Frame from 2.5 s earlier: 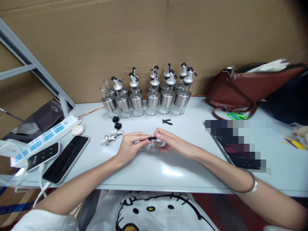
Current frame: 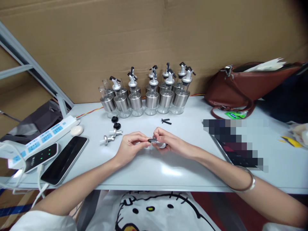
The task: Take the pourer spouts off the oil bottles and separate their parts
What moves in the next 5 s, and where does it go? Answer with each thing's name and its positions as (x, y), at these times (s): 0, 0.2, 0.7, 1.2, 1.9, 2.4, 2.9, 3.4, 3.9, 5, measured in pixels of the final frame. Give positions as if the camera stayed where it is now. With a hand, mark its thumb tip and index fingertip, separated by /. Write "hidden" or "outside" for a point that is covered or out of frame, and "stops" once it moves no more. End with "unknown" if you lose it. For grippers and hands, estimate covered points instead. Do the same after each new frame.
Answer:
silver pourer spout with black lever: (156, 142) (156, 140) (159, 142) (177, 128) (179, 115) (190, 114) (182, 111) (164, 123) (165, 127) (165, 99)
glass oil bottle with steel sleeve: (109, 105) (109, 105) (109, 105) (109, 105) (72, 74) (146, 146) (158, 147) (158, 147) (159, 149) (147, 130)
left hand: (152, 143)/(151, 143) (151, 141)/(150, 141) (158, 150)/(162, 147) (104, 83)/(104, 71) (63, 46)/(43, 33) (153, 133)/(149, 125) (161, 168)/(165, 146) (162, 168)/(163, 149) (162, 170)/(164, 150) (150, 151)/(148, 124)
right hand: (155, 138)/(159, 139) (155, 138)/(159, 137) (152, 138)/(155, 136) (160, 128)/(169, 131) (179, 110)/(181, 112) (197, 111)/(196, 112) (184, 127)/(182, 118) (166, 131)/(173, 124) (166, 134)/(162, 123) (180, 138)/(174, 105)

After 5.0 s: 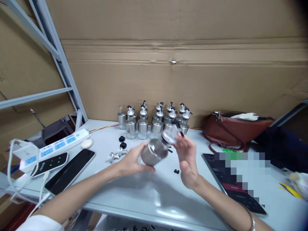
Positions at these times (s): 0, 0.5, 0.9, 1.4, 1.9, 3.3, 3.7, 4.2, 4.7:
silver pourer spout with black lever: (171, 132) (116, 105) (119, 109) stops
glass oil bottle with steel sleeve: (154, 152) (119, 122) (121, 125) stops
silver spout body: (114, 157) (114, 157) (114, 157) (113, 155) (156, 165) (158, 167) (158, 168) (158, 165) (158, 165)
small black spout cap: (176, 171) (176, 171) (176, 171) (176, 171) hidden (173, 169) (169, 163) (164, 159) (163, 160)
left hand: (155, 172)/(154, 147) (122, 125)/(118, 122) (123, 130)/(120, 127) (111, 162)/(111, 157) (160, 170)/(152, 164) (161, 181)/(162, 172) stops
right hand: (181, 161)/(177, 137) (180, 142)/(178, 133) (179, 141)/(177, 134) (182, 141)/(180, 134) (159, 158)/(158, 161) (175, 168)/(173, 167) (171, 165)/(170, 167) (164, 160)/(162, 159) (163, 162)/(163, 161)

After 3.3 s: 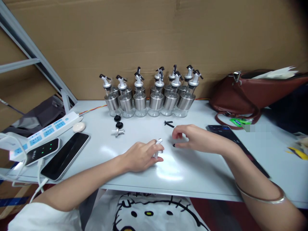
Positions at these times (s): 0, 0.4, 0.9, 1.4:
small black spout cap: (174, 145) (170, 139) (164, 138) (163, 138)
right hand: (176, 144)/(174, 142) (172, 141)/(171, 143) (164, 138)/(162, 137) (163, 141)/(162, 139)

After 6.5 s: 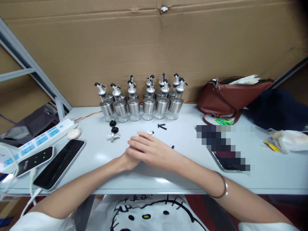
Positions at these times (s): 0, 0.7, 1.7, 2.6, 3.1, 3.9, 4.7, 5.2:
silver spout body: (150, 134) (146, 135) (148, 134) (145, 140) (145, 143) (143, 139) (144, 134) (143, 135)
black ribbed stopper: (115, 130) (114, 127) (137, 136) (140, 139) (142, 143) (140, 140) (145, 140) (145, 141)
left hand: (140, 147)/(142, 144) (122, 126)/(117, 126) (134, 138)/(133, 132) (139, 138)/(136, 143) (140, 141)/(138, 147) (142, 147)/(139, 139) (142, 144)/(144, 135) (141, 146)/(143, 131)
right hand: (136, 154)/(129, 151) (144, 140)/(142, 129) (145, 141)/(153, 135) (139, 149)/(149, 142) (139, 154)/(150, 145) (138, 153)/(142, 141) (145, 145)/(138, 133) (147, 146)/(138, 138)

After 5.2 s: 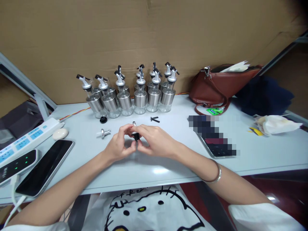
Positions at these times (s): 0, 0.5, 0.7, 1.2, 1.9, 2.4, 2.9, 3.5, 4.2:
black ribbed stopper: (136, 137) (135, 140) (135, 140) (135, 137) (134, 134) (133, 129) (135, 131) (131, 137) (130, 136)
black spout lever: (155, 121) (155, 121) (155, 121) (155, 121) (155, 121) (155, 121) (155, 121) (155, 120) (138, 119)
left hand: (134, 141)/(134, 126) (132, 145)/(135, 132) (132, 144)/(135, 133) (132, 140)/(135, 127) (134, 140)/(136, 123) (133, 134)/(134, 120) (135, 135)/(137, 124) (134, 140)/(136, 131) (134, 136)/(135, 125)
right hand: (139, 141)/(129, 134) (138, 145)/(130, 139) (137, 145)/(130, 139) (137, 142)/(128, 133) (134, 138)/(130, 126) (137, 128)/(138, 120) (165, 118)/(163, 119) (159, 121)/(158, 122) (142, 123)/(142, 125)

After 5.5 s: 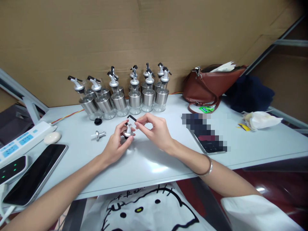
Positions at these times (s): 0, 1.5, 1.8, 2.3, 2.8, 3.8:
black spout lever: (132, 118) (130, 123) (128, 121) (128, 121) (130, 123) (129, 127)
left hand: (131, 136)/(129, 120) (129, 135)/(126, 118) (127, 133)/(123, 117) (127, 133)/(124, 117) (128, 134)/(126, 120) (125, 130)/(130, 124)
right hand: (136, 124)/(138, 127) (134, 127)/(132, 127) (128, 135)/(129, 122) (130, 135)/(126, 121) (128, 137)/(133, 130) (128, 137)/(133, 138)

